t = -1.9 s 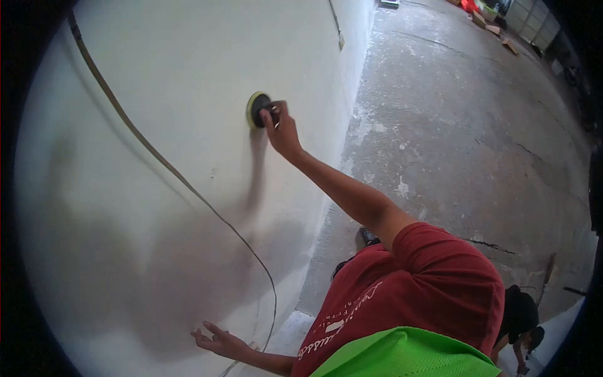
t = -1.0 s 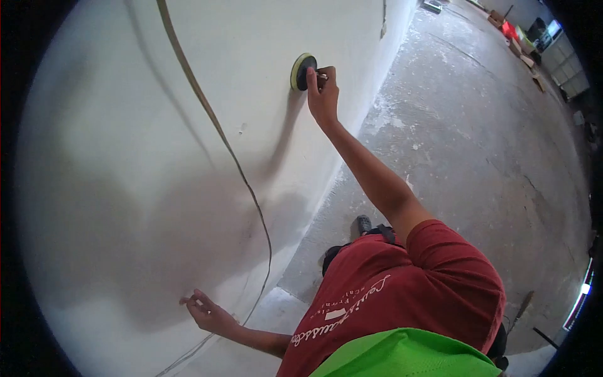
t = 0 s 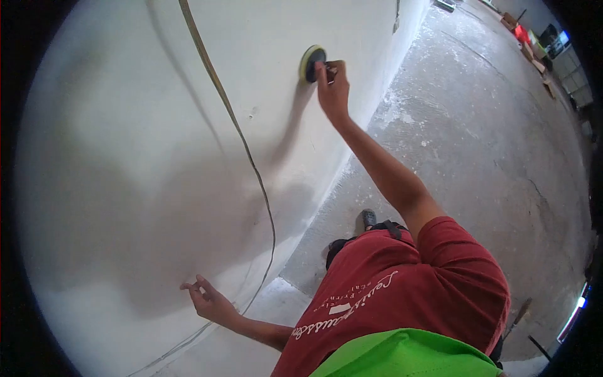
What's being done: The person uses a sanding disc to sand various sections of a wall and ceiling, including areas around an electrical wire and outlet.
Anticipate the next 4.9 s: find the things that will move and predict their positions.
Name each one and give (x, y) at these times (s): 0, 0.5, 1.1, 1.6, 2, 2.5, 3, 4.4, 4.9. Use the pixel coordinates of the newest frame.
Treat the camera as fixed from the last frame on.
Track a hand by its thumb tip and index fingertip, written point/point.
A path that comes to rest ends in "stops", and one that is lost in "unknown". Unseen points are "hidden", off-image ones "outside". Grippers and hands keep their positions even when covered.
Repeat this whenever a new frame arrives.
black and yellow sanding disc: (314, 64) (300, 93) (288, 122) (290, 122) (287, 133) (305, 114) (295, 141) (344, 147) (415, 203)
left hand: (197, 277)/(193, 281) (196, 275)/(201, 283) (198, 274)/(202, 282) (198, 274)/(189, 280) (199, 275)/(193, 279) (199, 274)/(203, 282) (201, 273)/(204, 280) (219, 289)/(197, 284) (245, 256)/(262, 239)
right hand: (314, 69)/(323, 70) (304, 98)/(315, 89) (294, 131)/(300, 116) (283, 141)/(294, 125) (290, 143)/(298, 126) (301, 129)/(309, 116) (301, 147)/(306, 133) (345, 150)/(354, 149) (418, 205)/(413, 205)

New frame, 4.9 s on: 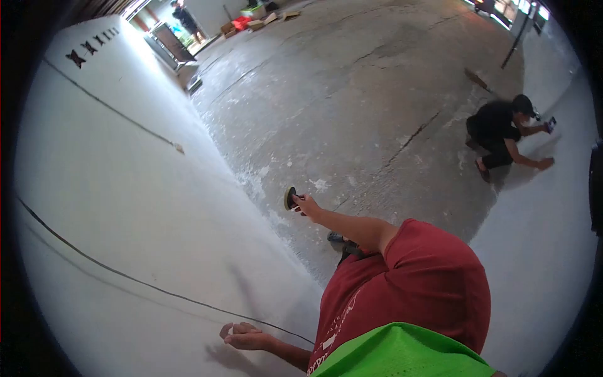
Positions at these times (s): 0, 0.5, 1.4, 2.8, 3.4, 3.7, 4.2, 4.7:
black and yellow sanding disc: (291, 198) (344, 189) (342, 149) (325, 103) (299, 69) (266, 53) (238, 58) (225, 47)
left hand: (222, 339)/(229, 324) (250, 317)/(255, 297) (307, 197)/(304, 199) (248, 129)/(246, 131) (214, 98)/(214, 102) (202, 87)/(201, 90) (182, 85)/(182, 88) (164, 77)/(164, 79)
right hand: (291, 196)/(295, 199) (348, 187)/(344, 192) (349, 147)/(343, 153) (333, 99)/(325, 100) (304, 67)/(299, 68) (271, 51)/(267, 52) (242, 54)/(239, 57) (229, 44)/(225, 47)

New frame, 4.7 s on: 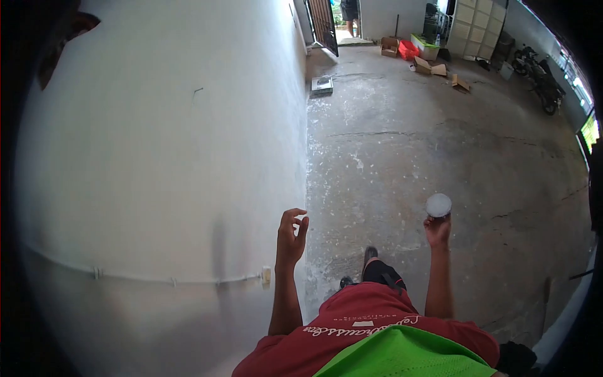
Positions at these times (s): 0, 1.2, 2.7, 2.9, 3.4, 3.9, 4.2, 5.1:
black and yellow sanding disc: (438, 205) (410, 100) (304, 34) (284, 42) (271, 39) stops
right hand: (448, 209)/(439, 203) (416, 101)/(410, 98) (308, 32)/(305, 35) (288, 39)/(286, 43) (273, 39)/(274, 39) stops

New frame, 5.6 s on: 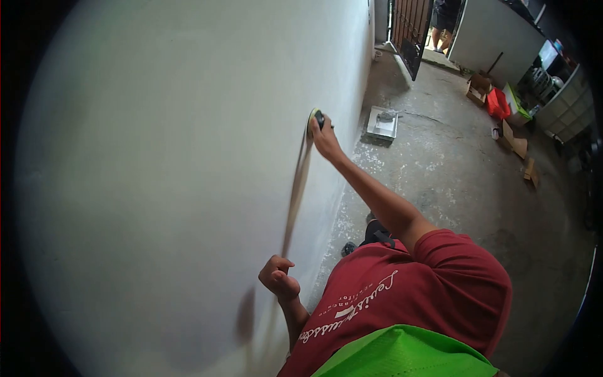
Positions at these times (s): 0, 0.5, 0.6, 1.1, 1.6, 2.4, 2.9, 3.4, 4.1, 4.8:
black and yellow sanding disc: (316, 122) (331, 85) (334, 82) (336, 78) (338, 75) (342, 56) (338, 55) (337, 60) (362, 81) (392, 72)
left hand: (274, 273)/(289, 267) (290, 210)/(304, 217) (299, 191)/(311, 201) (330, 153)/(334, 167) (354, 161)/(344, 167) (359, 158)/(351, 166) (355, 160)/(350, 169) (351, 164)/(346, 176) (351, 164)/(347, 172) (354, 97)/(352, 106)
right hand: (312, 120)/(322, 115) (330, 78)/(337, 82) (333, 75)/(339, 80) (333, 71)/(340, 78) (335, 66)/(341, 77) (339, 48)/(345, 58) (335, 50)/(342, 56) (336, 58)/(343, 56) (369, 75)/(361, 83) (400, 67)/(391, 73)

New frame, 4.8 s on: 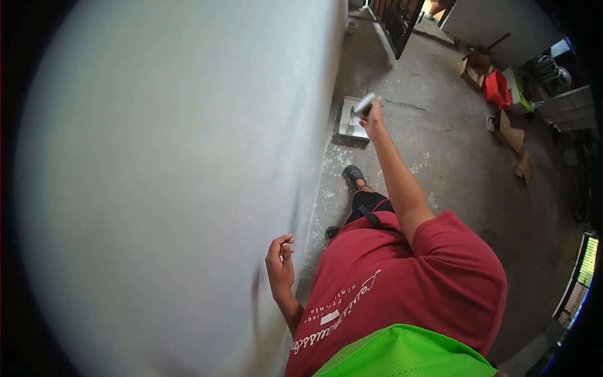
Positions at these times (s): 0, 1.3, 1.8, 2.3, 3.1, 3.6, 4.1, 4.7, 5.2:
black and yellow sanding disc: (365, 105) (323, 96) (324, 112) (241, 212) (256, 208) (352, 290) (405, 291) (427, 313) (371, 360)
left hand: (289, 243)/(291, 237) (314, 166)/(307, 166) (322, 228)/(311, 227) (325, 316)/(316, 312) (341, 309)/(330, 304) (363, 311)/(356, 303) (417, 299)/(401, 293) (418, 318)/(418, 309) (369, 357)/(371, 345)
right hand: (378, 97)/(364, 106) (334, 87)/(323, 100) (336, 99)/(325, 118) (253, 216)/(246, 193) (254, 215)/(260, 194) (358, 279)/(355, 291) (417, 286)/(406, 299) (434, 319)/(427, 329) (379, 368)/(378, 374)

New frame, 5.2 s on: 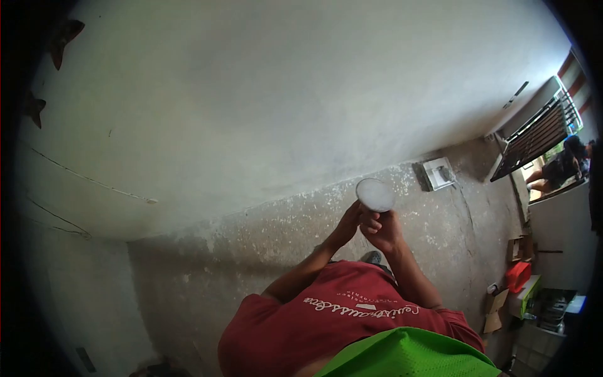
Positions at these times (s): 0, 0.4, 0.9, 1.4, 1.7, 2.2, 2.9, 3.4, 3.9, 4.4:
black and yellow sanding disc: (376, 195) (324, 198) (333, 201) (336, 197) (338, 197) (340, 197) (337, 192) (351, 174) (420, 108) (444, 68)
left hand: (362, 206)/(370, 204) (326, 210)/(332, 203) (332, 215)/(338, 216) (326, 210)/(334, 214) (328, 211)/(339, 213) (334, 211)/(339, 218) (332, 203)/(341, 209) (343, 184)/(351, 187) (352, 116)/(355, 123) (361, 110)/(363, 117)
right hand: (381, 202)/(374, 207) (331, 212)/(326, 207) (329, 218)/(336, 201) (332, 211)/(333, 204) (332, 212)/(335, 203) (335, 214)/(337, 201) (331, 207)/(332, 197) (348, 186)/(346, 178) (415, 111)/(417, 111) (443, 72)/(448, 73)

